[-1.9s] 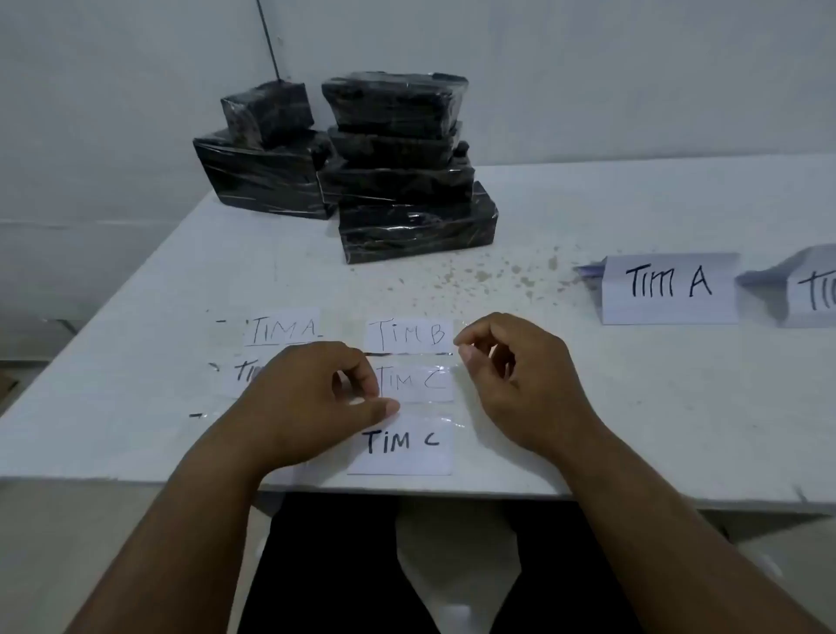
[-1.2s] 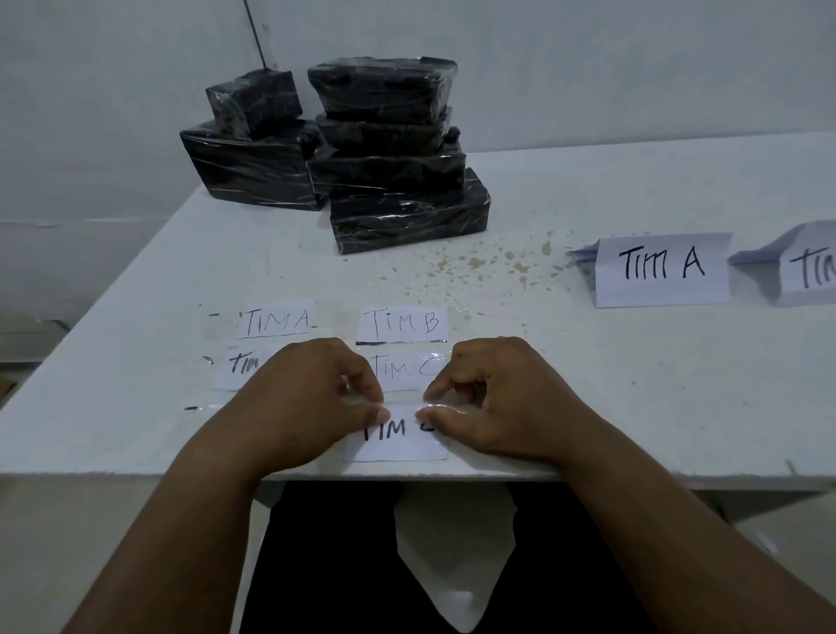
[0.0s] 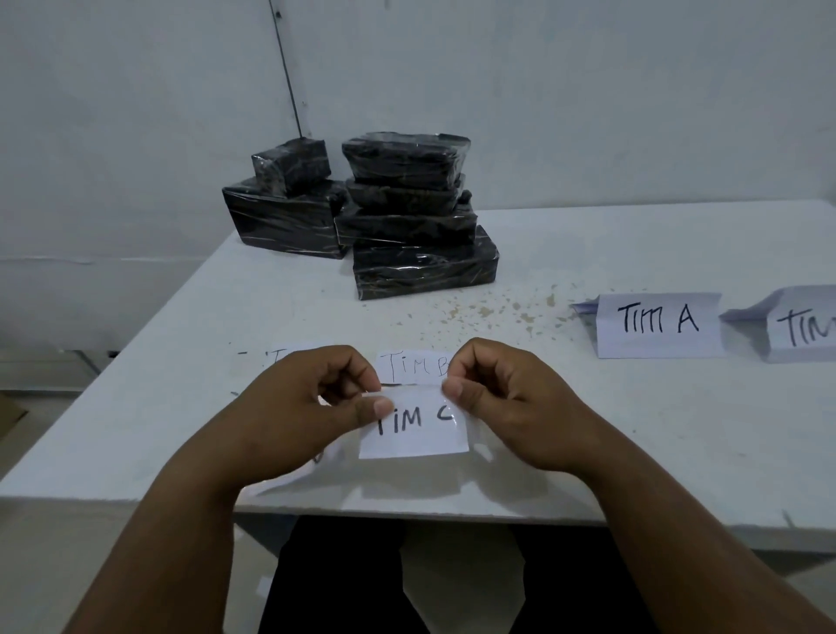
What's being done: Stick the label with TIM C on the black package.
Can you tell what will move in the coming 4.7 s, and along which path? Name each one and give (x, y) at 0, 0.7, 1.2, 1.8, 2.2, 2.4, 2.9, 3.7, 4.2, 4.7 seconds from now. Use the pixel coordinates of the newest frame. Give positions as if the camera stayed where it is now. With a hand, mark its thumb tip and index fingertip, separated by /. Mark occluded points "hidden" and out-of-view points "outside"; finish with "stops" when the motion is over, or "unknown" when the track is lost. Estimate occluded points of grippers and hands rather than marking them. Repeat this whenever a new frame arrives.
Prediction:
TIM C label in bold marker: (414, 421) (437, 413) (440, 399) (428, 380) (415, 376) (406, 366) (406, 262) (470, 120) (482, 128) (507, 97)
black wrapped rounded package: (406, 159) (406, 159) (406, 159) (406, 159) (406, 159) (406, 159) (406, 159) (409, 160) (408, 160) (399, 178)
TIM B label in bold marker: (298, 460) (313, 431) (279, 413) (250, 479) (242, 483) (246, 471) stops
left hand: (388, 400)/(376, 397) (351, 394)/(357, 396) (308, 381)/(307, 401) (313, 441)/(318, 435) (317, 455)/(308, 405) (315, 393)/(308, 339) (343, 231)/(347, 233) (416, 177)/(395, 151) (390, 166)/(383, 150) (385, 182)/(375, 158)
right hand: (445, 384)/(454, 396) (464, 371)/(447, 373) (448, 380)/(451, 395) (433, 360)/(442, 384) (419, 358)/(428, 383) (411, 349)/(427, 375) (437, 246)/(440, 257) (523, 109)/(520, 128) (534, 122)/(527, 148) (592, 87)/(567, 114)

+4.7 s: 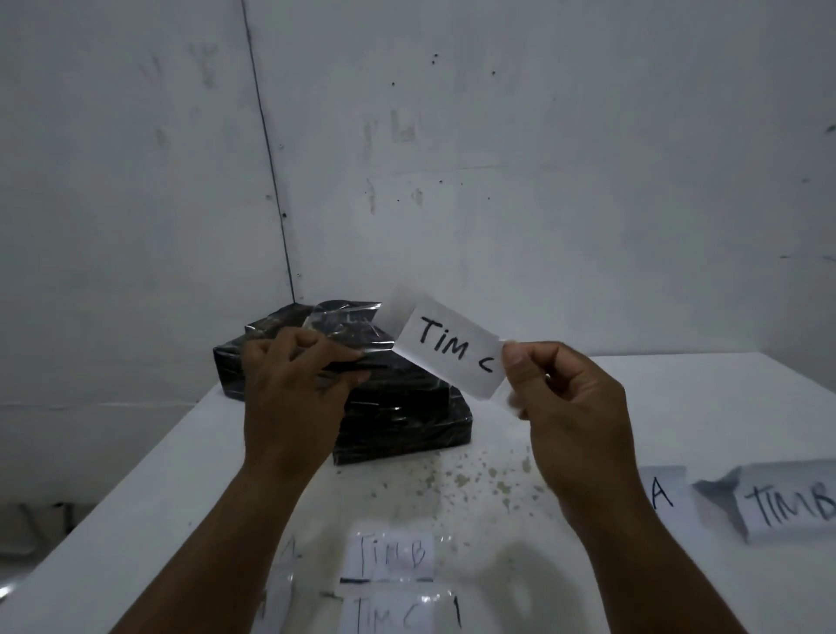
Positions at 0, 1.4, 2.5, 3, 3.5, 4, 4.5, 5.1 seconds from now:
TIM C label in bold marker: (452, 348) (427, 625) (425, 615) (425, 615) (427, 616) (425, 621) stops
black wrapped rounded package: (372, 366) outside stops
left hand: (358, 378)/(350, 359) outside/(323, 588) (350, 596)/(348, 612) (355, 601)/(355, 606) (348, 595)/(348, 586) (367, 598)/(374, 555) outside/(421, 605) outside/(398, 582)
right hand: (519, 345)/(503, 356) (484, 587)/(476, 611) (471, 583)/(490, 567) (470, 592)/(489, 579) (468, 592)/(487, 573) (465, 600)/(484, 574) (431, 626)/(445, 568) outside/(496, 602)

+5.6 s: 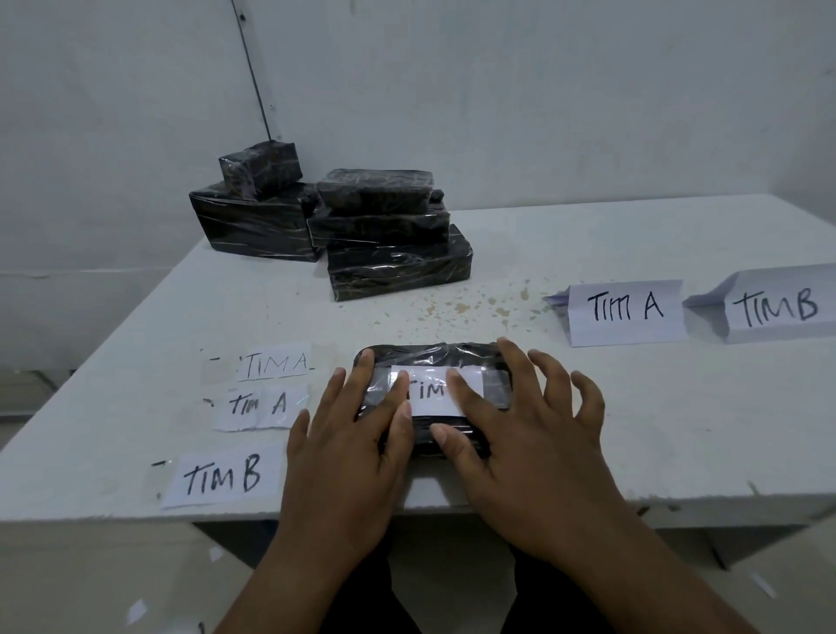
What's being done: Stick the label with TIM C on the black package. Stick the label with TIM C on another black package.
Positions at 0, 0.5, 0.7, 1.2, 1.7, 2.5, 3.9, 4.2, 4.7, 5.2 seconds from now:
TIM C label in bold marker: (436, 391) (436, 391) (436, 391) (479, 391) (566, 376) (552, 376) stops
TIM C label in thin pen: hidden hidden hidden (393, 408) (393, 408) (393, 408) (379, 402) (375, 408) (371, 380) (379, 399)
black wrapped rounded package: (436, 401) (436, 401) (436, 401) (472, 401) (558, 385) (549, 388) stops
left hand: (399, 413)/(403, 363) (400, 414)/(367, 358) (404, 410)/(369, 358) (465, 436)/(403, 355) (536, 424)/(496, 356) (369, 417)/(348, 376) (364, 434)/(334, 370) (335, 433)/(326, 373) (299, 362)/(308, 370) (312, 369)/(307, 394)
right hand: (444, 422)/(454, 376) (441, 424)/(481, 380) (441, 422)/(487, 368) (479, 414)/(537, 358) (542, 383)/(606, 344) (420, 388)/(418, 364) (397, 375)/(401, 383) (392, 387)/(397, 394) (384, 360)/(390, 367) (400, 389)/(393, 396)

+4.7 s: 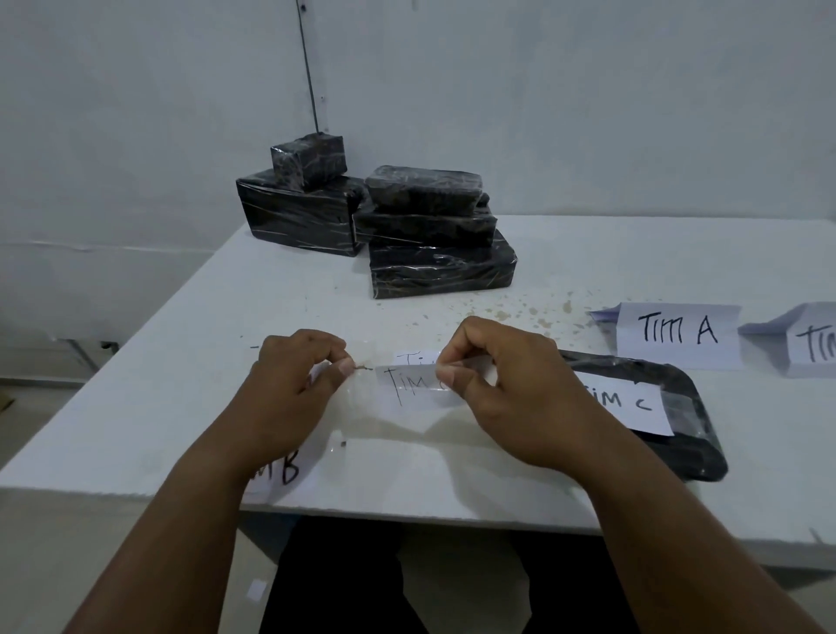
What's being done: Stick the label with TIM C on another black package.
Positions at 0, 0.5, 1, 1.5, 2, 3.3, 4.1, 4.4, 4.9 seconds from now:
TIM C label in thin pen: (423, 386) (429, 404) (458, 358) (445, 335) (438, 291) (443, 78) (397, 159) (377, 278) (377, 357)
black wrapped rounded package: (425, 190) (425, 190) (425, 190) (425, 190) (425, 190) (429, 180) (407, 267) (382, 371) (415, 437)
left hand: (345, 359)/(354, 368) (355, 367)/(349, 391) (363, 377)/(358, 377) (349, 363)/(387, 327) (371, 252)/(378, 266) (405, 167)/(376, 180) (325, 243)/(322, 225) (291, 355)/(289, 339) (335, 411)/(308, 422)
right hand: (438, 366)/(444, 374) (450, 396)/(446, 403) (492, 346)/(495, 336) (484, 323)/(485, 299) (480, 279)/(495, 263) (482, 107)/(480, 108) (473, 171)/(470, 171) (449, 277)/(446, 280) (442, 351)/(445, 354)

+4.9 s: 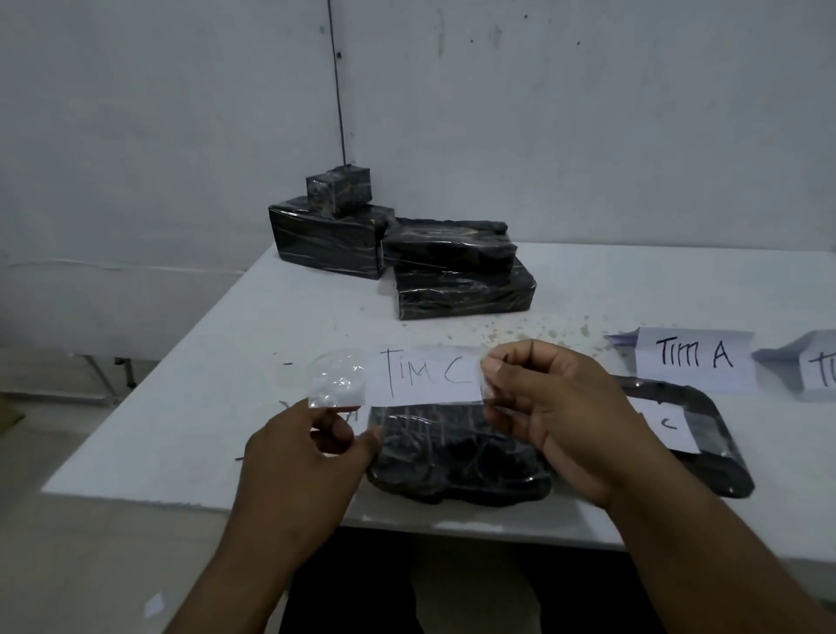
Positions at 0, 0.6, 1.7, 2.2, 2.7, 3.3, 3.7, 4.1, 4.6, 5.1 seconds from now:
TIM C label in thin pen: (423, 374) (430, 396) (457, 422) (456, 430) stops
left hand: (378, 425)/(354, 434) (330, 371)/(365, 401) (378, 400)/(373, 419) (386, 417)/(379, 429) (383, 409)/(377, 428) (389, 416)/(377, 414) (386, 416)/(372, 421) (385, 427)/(372, 400) (441, 472)/(431, 430) (450, 475)/(401, 397)
right hand: (483, 369)/(488, 372) (486, 385)/(487, 387) (507, 397)/(515, 407) (507, 401)/(515, 412) (506, 407)/(517, 417) (505, 415)/(512, 423) (503, 421)/(525, 406) (477, 449)/(476, 419) (471, 460)/(467, 428) (461, 465)/(487, 417)

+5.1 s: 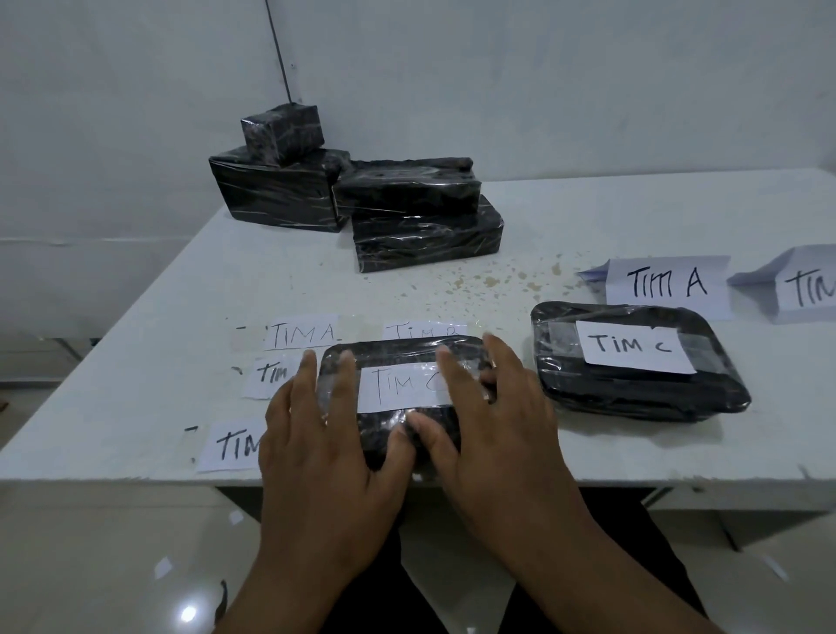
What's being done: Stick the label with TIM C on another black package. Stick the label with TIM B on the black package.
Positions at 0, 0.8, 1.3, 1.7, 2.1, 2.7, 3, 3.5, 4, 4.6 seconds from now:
TIM C label in thin pen: (406, 387) (406, 387) (406, 387) (401, 381) (517, 267) (626, 304) (647, 299) stops
black wrapped rounded package: (408, 401) (408, 401) (408, 401) (395, 392) (504, 278) (621, 313) (641, 310) stops
left hand: (400, 426)/(351, 350) (405, 418)/(320, 356) (409, 417)/(316, 361) (414, 419)/(321, 376) (511, 348)/(406, 236) (591, 389)/(576, 315) (612, 379)/(597, 308) (559, 357)/(506, 265) (272, 356)/(249, 353) (252, 413)/(221, 418)
right hand: (414, 416)/(446, 364) (418, 406)/(465, 374) (420, 410)/(475, 363) (415, 405)/(477, 344) (543, 315)/(610, 238) (645, 336)/(676, 294) (674, 330)/(694, 290) (655, 295)/(667, 241) (353, 391)/(361, 340) (284, 440)/(303, 394)

